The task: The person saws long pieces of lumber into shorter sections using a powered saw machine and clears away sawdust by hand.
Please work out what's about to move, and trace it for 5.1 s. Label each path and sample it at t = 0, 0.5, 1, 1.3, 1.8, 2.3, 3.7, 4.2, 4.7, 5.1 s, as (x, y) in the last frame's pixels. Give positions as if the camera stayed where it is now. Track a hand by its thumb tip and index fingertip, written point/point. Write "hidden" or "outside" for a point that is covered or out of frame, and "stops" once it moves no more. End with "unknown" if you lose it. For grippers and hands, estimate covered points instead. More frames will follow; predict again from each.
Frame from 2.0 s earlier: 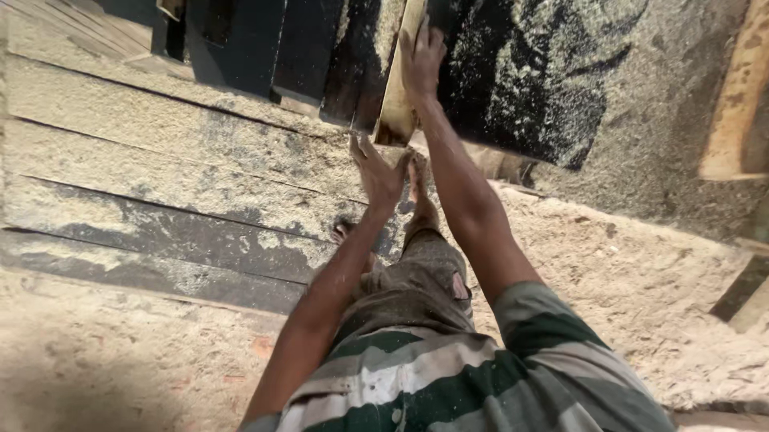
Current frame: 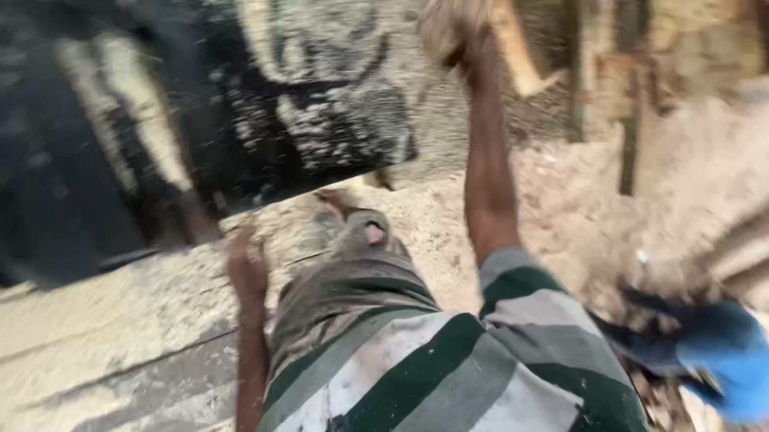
knotty orange-brown log slab: (454, 24) (311, 162) (261, 173) (258, 177) (241, 161) (242, 148) hidden hidden (335, 101) (282, 186)
left hand: (261, 238)/(252, 227) (340, 244)/(299, 230) (283, 248)/(287, 240) (266, 242)/(277, 241) (261, 226)/(238, 247) (265, 227)/(228, 213) (329, 368)/(329, 367) (293, 342)/(280, 340) (322, 269)/(321, 268) (341, 292)/(311, 275)
right hand: outside (326, 239)/(326, 224) (253, 204)/(266, 167) (250, 196)/(263, 164) (233, 160)/(241, 127) (257, 175)/(265, 153) (292, 203)/(288, 168) (305, 110)/(302, 101) (285, 63)/(293, 24) (270, 225)/(286, 176)

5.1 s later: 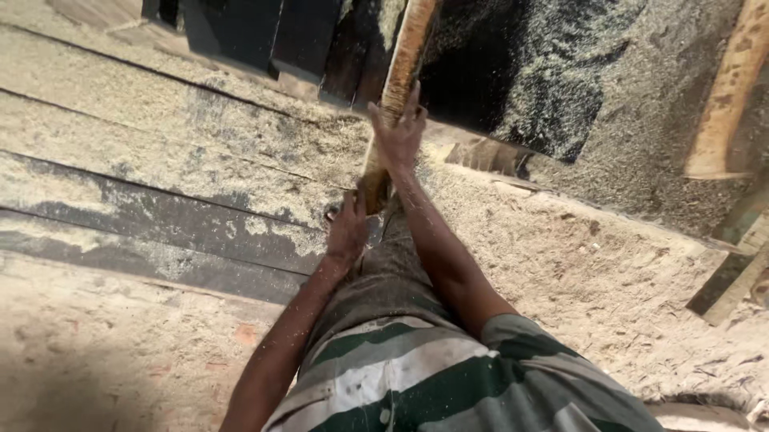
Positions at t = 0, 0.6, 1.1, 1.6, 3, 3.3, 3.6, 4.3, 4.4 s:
knotty orange-brown log slab: (400, 86) (414, 24) (411, 41) (421, 23) hidden hidden (478, 5) (407, 76) (401, 77)
left hand: (367, 212)/(361, 178) (386, 170)/(380, 143) (371, 127)/(374, 93) (393, 94)/(385, 68) (349, 197)/(345, 186) (365, 194)/(360, 179) (370, 190)/(366, 175) (371, 221)/(361, 170) (360, 187)/(367, 176)
right hand: (371, 108)/(424, 84) (388, 48)/(438, 25) (415, 76)/(425, 56) (428, 54)/(435, 38) (469, 89)/(493, 62) (456, 96)/(481, 67) (509, 35)/(521, 23) (378, 120)/(416, 97) (375, 112)/(408, 97)

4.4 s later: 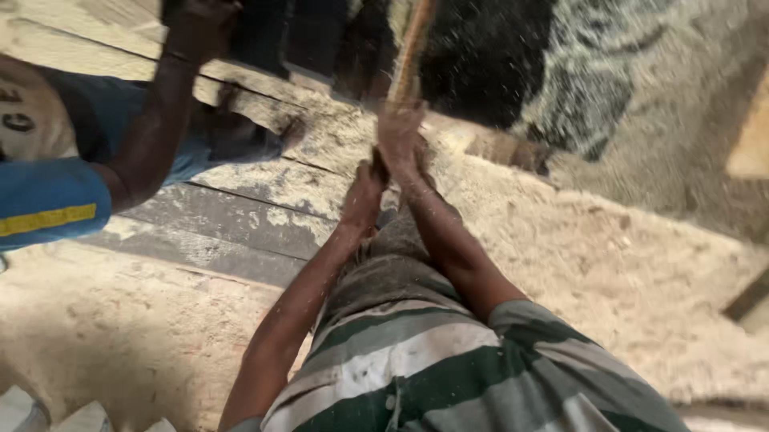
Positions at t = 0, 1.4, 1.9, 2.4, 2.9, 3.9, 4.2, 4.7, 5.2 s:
knotty orange-brown log slab: (407, 66) (402, 27) hidden hidden hidden hidden hidden hidden hidden
long pale squared timber: hidden hidden hidden hidden hidden (576, 170) (499, 191) (411, 120) (393, 77)
left hand: (372, 179)/(378, 168) (389, 95)/(384, 71) (402, 26)/outside (353, 176)/(356, 159) (333, 224)/(340, 223) (480, 216)/(454, 201) (383, 257)/(373, 260) (380, 237)/(361, 227) (377, 190)/(361, 181)
right hand: (383, 103)/(415, 84) (410, 55)/(412, 38) (426, 18)/outside (560, 177)/(597, 199) (637, 222)/(676, 242) (463, 224)/(449, 208) (509, 204)/(462, 175) (384, 148)/(415, 131) (373, 99)/(412, 71)

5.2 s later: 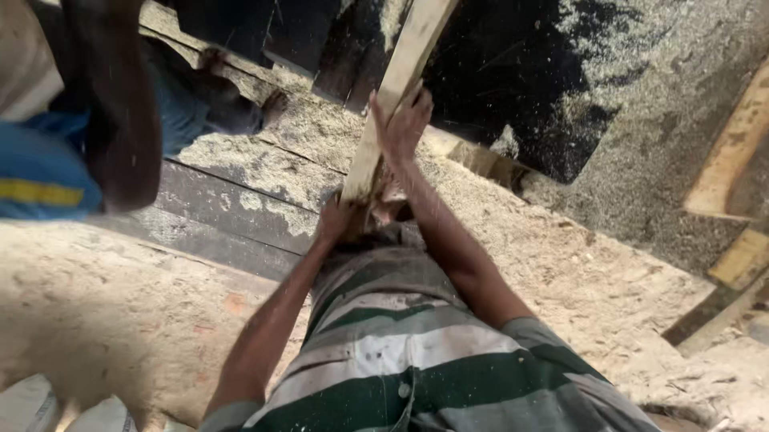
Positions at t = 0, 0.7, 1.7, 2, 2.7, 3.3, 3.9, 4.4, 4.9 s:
long pale squared timber: (395, 90) (431, 16) outside stops
short bark-covered wood slab: hidden hidden hidden hidden (619, 187) (645, 131) (645, 107) stops
left hand: (359, 200)/(344, 187) (426, 72)/(406, 18) (487, 75)/outside (404, 181)/(394, 156) (348, 208)/(336, 195) (313, 261)/(304, 274) (339, 251)/(333, 244) (337, 256)/(330, 253) (346, 248)/(341, 246)
right hand: (371, 108)/(416, 87) (426, 53)/(447, 28) unknown

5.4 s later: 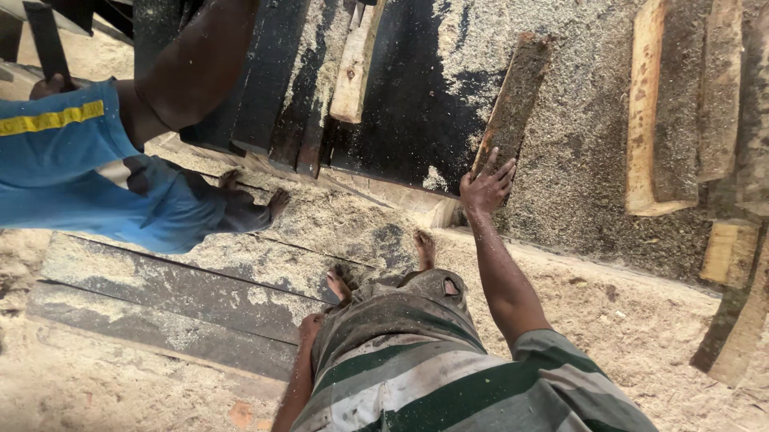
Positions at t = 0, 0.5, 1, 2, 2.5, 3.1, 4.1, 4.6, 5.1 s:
left hand: (331, 305)/(330, 302) (333, 299)/(328, 299) (331, 296)/(327, 293) (332, 282)/(326, 281) (336, 283)/(330, 284) (336, 291)/(329, 292) (339, 286)/(331, 289) stops
right hand: (470, 170)/(502, 144) (472, 170)/(505, 144) (473, 168)/(505, 142) (471, 156)/(502, 132) (471, 152)/(502, 127) (473, 150)/(502, 121) (475, 150)/(506, 124) stops

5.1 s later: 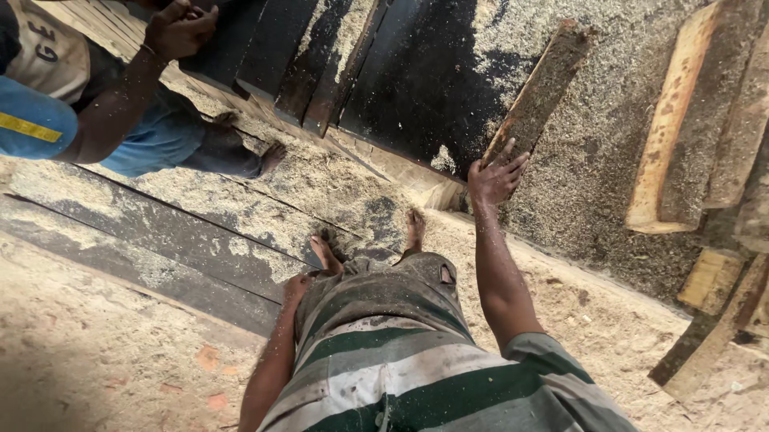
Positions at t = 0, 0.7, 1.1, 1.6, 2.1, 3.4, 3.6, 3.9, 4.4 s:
right hand: (482, 158)/(520, 137) (484, 157)/(522, 135) (482, 152)/(521, 137) (485, 144)/(519, 134) (483, 143)/(521, 134) (479, 145)/(519, 133) (480, 143)/(519, 131) stops

